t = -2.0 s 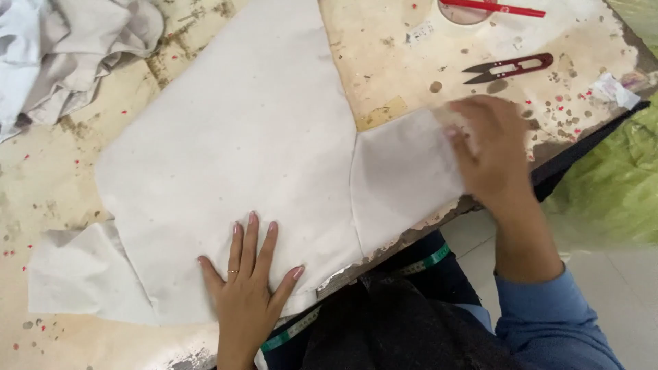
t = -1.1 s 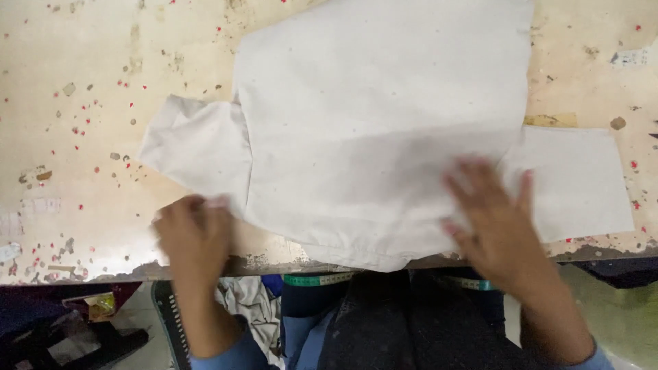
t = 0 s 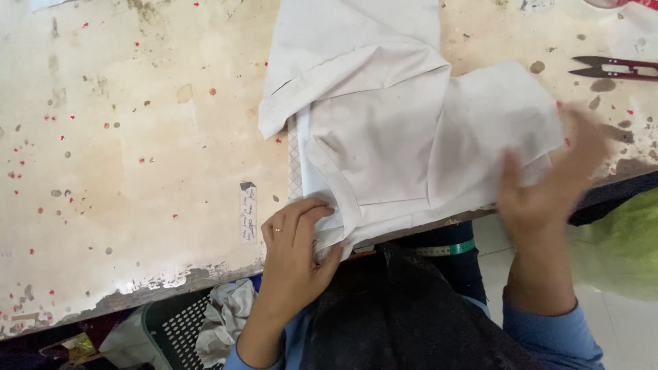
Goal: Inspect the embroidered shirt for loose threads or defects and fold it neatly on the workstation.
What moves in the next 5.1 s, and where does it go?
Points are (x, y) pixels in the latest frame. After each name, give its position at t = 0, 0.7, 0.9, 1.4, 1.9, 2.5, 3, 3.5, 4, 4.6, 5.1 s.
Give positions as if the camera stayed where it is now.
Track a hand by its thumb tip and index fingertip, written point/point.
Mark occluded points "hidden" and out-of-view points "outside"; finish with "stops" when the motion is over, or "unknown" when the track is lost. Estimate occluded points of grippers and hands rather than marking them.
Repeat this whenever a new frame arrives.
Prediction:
beige short-sleeved shirt: (380, 128) (370, 115) (361, 100) (360, 89) (362, 94) (366, 98) (369, 92) (379, 81) (377, 88) (383, 84) (400, 127)
left hand: (344, 241)/(332, 213) (352, 237)/(318, 188) (325, 205)/(302, 157) (327, 202)/(335, 187) (325, 208)/(336, 205) (333, 211)/(349, 211) (341, 206)/(346, 199) (348, 163)/(342, 148) (338, 208)/(334, 193) (406, 196)/(409, 200) (343, 238)/(353, 251)
right hand: (511, 144)/(570, 112) (354, 133)/(350, 123) (356, 99)/(357, 88) (355, 91)/(355, 84) (346, 202)/(343, 206) (363, 208)/(357, 203) (423, 194)/(414, 188) (418, 182)/(424, 174) (434, 177)/(438, 165) (428, 201)/(427, 196) (530, 252)/(493, 239)

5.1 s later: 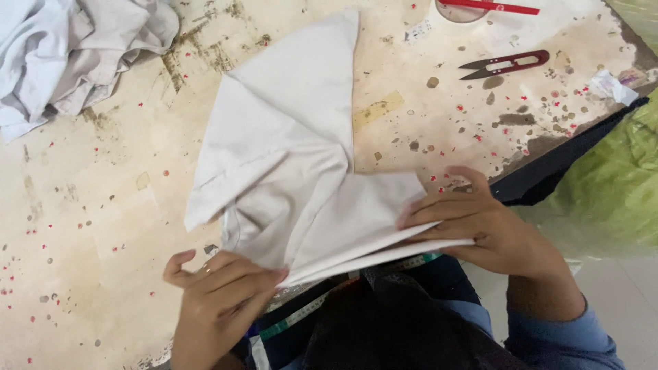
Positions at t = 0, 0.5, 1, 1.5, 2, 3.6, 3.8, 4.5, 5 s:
beige short-sleeved shirt: (298, 170) (300, 183) (270, 225) (180, 177) (263, 226) hidden outside hidden hidden
beige shirt with white lining: (31, 57) (31, 57) (31, 57) (31, 57) (31, 57) hidden hidden outside (200, 148)
left hand: (277, 275)/(285, 285) (253, 293)/(261, 295) (176, 342)/(184, 343) outside (161, 326)/(165, 317) unknown
right hand: (433, 247)/(406, 242) (418, 229)/(440, 197) (401, 122)/(373, 109) (600, 34)/(568, 35) (380, 93)/(359, 80) (286, 366)/outside (259, 306)/(232, 300) (295, 98)/(289, 97) (266, 127)/(256, 81)

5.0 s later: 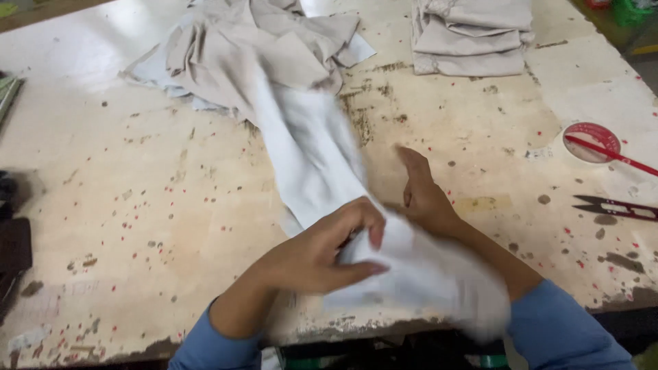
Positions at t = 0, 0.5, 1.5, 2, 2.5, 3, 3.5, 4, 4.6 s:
beige shirt with white lining: (344, 200) (367, 274) (364, 220) (362, 190) (363, 207) (356, 218) (359, 222) (360, 215) (354, 215)
left hand: (374, 264)/(375, 236) (255, 226)/(255, 213) unknown
right hand: (383, 197)/(389, 159) (459, 179)/(456, 169) unknown

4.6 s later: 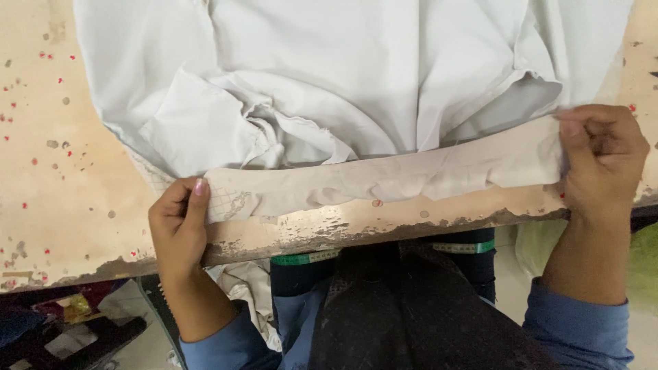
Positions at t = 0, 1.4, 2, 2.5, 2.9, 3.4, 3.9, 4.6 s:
beige shirt with white lining: (344, 108) (361, 88) (362, 80) (384, 47) (362, 34) (352, 15) outside (337, 5)
dark red thread snips: outside outside outside outside outside (409, 105) (397, 95) (396, 101)
left hand: (201, 182)/(213, 192) (201, 179)/(209, 187) (219, 171)/(223, 157) (384, 88)/(373, 126) (374, 91)/(379, 119) (356, 82)/(361, 114) (367, 80)/(350, 123) (370, 81)/(333, 125)
right hand: (567, 116)/(567, 119) (578, 128)/(576, 117) (572, 115)/(566, 99) outside outside (388, 113)/(372, 108) (398, 112)/(385, 96) (399, 118)/(394, 102)

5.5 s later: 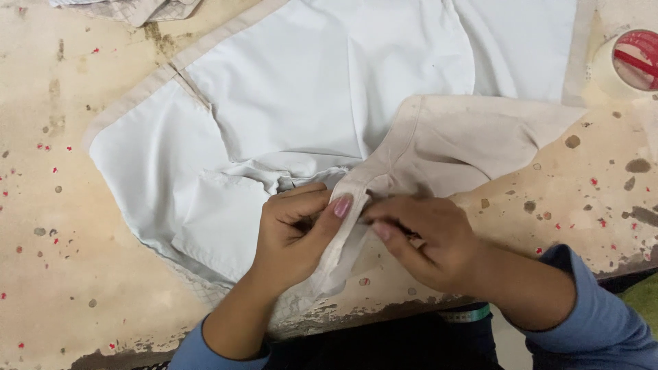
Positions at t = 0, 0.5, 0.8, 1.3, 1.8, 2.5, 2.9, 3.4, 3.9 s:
dark red thread snips: (378, 215) (362, 237) (361, 237) (361, 238) (359, 240) (366, 235) (369, 238) (387, 233) (373, 248)
left hand: (345, 198)/(354, 220) (344, 200)/(356, 215) (345, 202)/(356, 215) (346, 201)/(359, 213) (351, 201)/(361, 216) (358, 200)/(335, 237) (359, 202)/(338, 237) (356, 197)/(338, 234) (360, 211)/(359, 230)
right hand: (377, 218)/(360, 216) (366, 237)/(348, 229) (367, 236)/(350, 228) (367, 235)/(350, 227) (369, 244)/(347, 224) (368, 239)/(356, 233) (365, 243)/(358, 237) (396, 243)/(369, 238) (381, 253)/(366, 242)

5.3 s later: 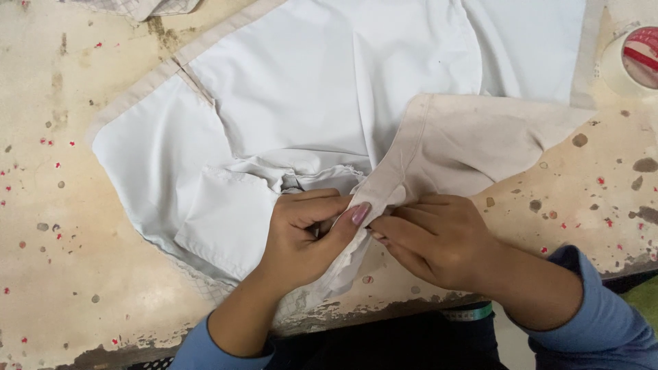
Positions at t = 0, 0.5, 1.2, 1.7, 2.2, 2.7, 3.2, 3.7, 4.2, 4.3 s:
dark red thread snips: (374, 230) (371, 268) (371, 242) (372, 237) (373, 233) (384, 239) (397, 246) (390, 255) (459, 200) (435, 222)
left hand: (363, 207)/(369, 220) (360, 193)/(338, 228) (362, 206)/(368, 225) (362, 206)/(369, 216) (362, 209)/(370, 206) (362, 205)/(352, 224) (365, 209)/(358, 237) (375, 212)/(367, 238) (367, 199)/(374, 222) (365, 199)/(375, 214)
right hand: (382, 233)/(376, 223) (364, 264)/(365, 259) (377, 243)/(369, 233) (377, 240)/(365, 227) (376, 237)/(362, 225) (425, 220)/(410, 208) (371, 246)/(376, 232) (394, 243)/(391, 261) (425, 193)/(424, 194) (414, 215)/(414, 215)

